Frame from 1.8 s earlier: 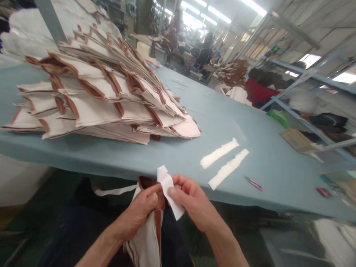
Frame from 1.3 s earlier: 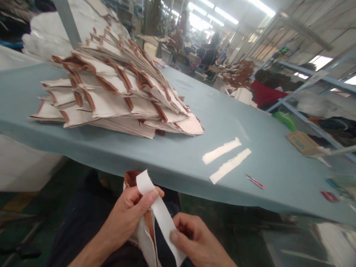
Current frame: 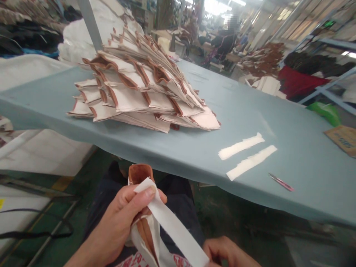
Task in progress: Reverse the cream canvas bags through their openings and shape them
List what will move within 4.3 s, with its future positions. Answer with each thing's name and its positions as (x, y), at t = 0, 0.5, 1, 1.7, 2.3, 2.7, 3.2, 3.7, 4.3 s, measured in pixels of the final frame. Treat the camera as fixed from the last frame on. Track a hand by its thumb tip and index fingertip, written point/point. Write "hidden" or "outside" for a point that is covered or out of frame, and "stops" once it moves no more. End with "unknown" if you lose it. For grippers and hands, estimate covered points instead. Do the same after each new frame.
cream canvas bag with brown lining: (146, 228) (154, 230) (149, 232) (144, 230) (137, 199) (147, 234) (149, 225) (157, 228) (139, 223)
white fabric strip: (170, 224) (156, 194) (152, 191) (149, 187) (149, 190) (152, 190) (164, 182) (179, 175) (158, 195)
left hand: (159, 188)/(157, 205) (165, 192)/(162, 213) (167, 202)/(156, 221) (150, 195)/(147, 215) (146, 201)/(149, 215) (150, 201)/(159, 198) (150, 197)/(154, 202) (167, 200)/(166, 206) (113, 189)/(114, 217)

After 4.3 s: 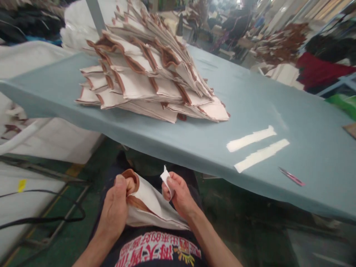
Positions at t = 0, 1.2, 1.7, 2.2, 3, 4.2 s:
cream canvas bag with brown lining: (149, 206) (151, 209) (152, 204) (153, 207) (153, 205) (155, 200)
white fabric strip: (166, 182) (170, 198) (171, 191) (171, 193) (174, 215) (177, 236)
left hand: (123, 174)/(125, 199) (157, 192)/(163, 199) (162, 195)/(163, 195) (163, 191)/(163, 197) (161, 191)/(165, 202) (161, 197)/(158, 222)
right hand: (167, 178)/(168, 185) (162, 191)/(167, 202) (165, 186)/(170, 199) (163, 188)/(167, 198) (150, 188)/(163, 191) (175, 199)/(161, 177)

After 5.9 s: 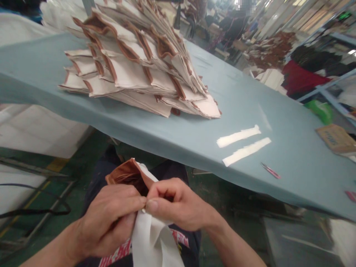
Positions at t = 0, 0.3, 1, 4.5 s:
cream canvas bag with brown lining: (147, 211) (148, 208) (153, 214) (175, 185)
white fabric strip: (144, 239) (152, 240) (154, 248) hidden
left hand: (126, 209)/(143, 210) (133, 198)/(131, 222) (131, 214)/(140, 222) (136, 170)/(157, 183)
right hand: (134, 214)/(156, 216) (149, 217)/(159, 214) (163, 213)/(162, 223) (174, 195)/(186, 194)

